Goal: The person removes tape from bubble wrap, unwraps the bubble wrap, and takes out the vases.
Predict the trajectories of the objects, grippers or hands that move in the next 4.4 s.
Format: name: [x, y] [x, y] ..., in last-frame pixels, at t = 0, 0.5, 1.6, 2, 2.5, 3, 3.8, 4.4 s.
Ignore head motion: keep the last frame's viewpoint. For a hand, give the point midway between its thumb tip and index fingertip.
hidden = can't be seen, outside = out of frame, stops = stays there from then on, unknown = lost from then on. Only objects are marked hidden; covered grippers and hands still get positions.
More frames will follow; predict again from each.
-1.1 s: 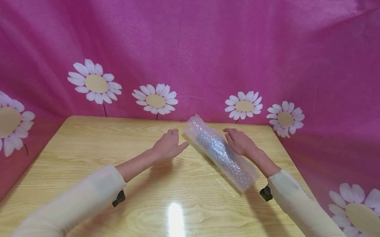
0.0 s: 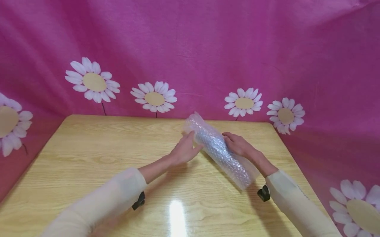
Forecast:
bubble-wrapped vase: [220, 151] [219, 150] [216, 155] [216, 155] [216, 155] [216, 156] [209, 158] [203, 161]
left hand: [200, 136] [204, 137] [205, 137] [207, 138] [208, 138] [208, 138] [201, 138] [196, 141]
right hand: [224, 135] [223, 135] [217, 136] [217, 137] [216, 138] [216, 137] [210, 138] [205, 140]

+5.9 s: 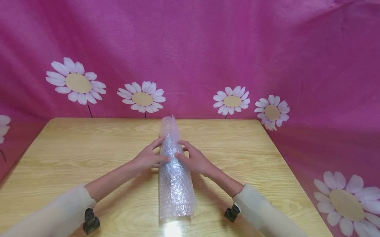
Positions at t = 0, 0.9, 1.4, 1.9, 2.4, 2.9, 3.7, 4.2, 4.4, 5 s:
left hand: [171, 145] [168, 146] [167, 147] [168, 148] [172, 153] [173, 156] stops
right hand: [179, 146] [176, 147] [177, 148] [176, 148] [177, 148] [177, 148] [178, 147] [175, 158] [174, 161] [175, 162]

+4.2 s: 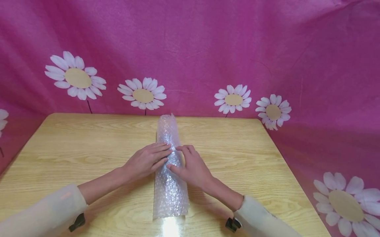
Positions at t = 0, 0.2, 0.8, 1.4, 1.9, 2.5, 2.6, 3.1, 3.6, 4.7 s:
right hand: [175, 155] [174, 159] [175, 160] [177, 165] [176, 166] [176, 163] [176, 163] [178, 161] [179, 160] [175, 161]

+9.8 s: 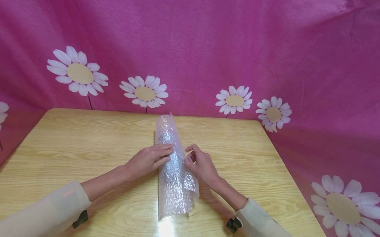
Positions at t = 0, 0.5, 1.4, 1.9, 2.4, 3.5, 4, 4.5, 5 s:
right hand: [189, 154] [193, 155] [185, 149] [180, 145] [178, 139] [178, 133] [177, 132] [175, 131] [173, 131]

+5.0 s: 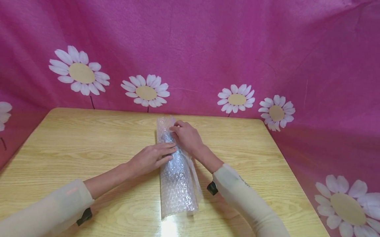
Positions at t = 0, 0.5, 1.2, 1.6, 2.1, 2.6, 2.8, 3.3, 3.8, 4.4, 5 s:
right hand: [174, 130] [176, 131] [178, 133] [180, 134] [179, 132] [178, 130] [178, 130] [178, 129] [179, 129] [182, 128] [185, 129]

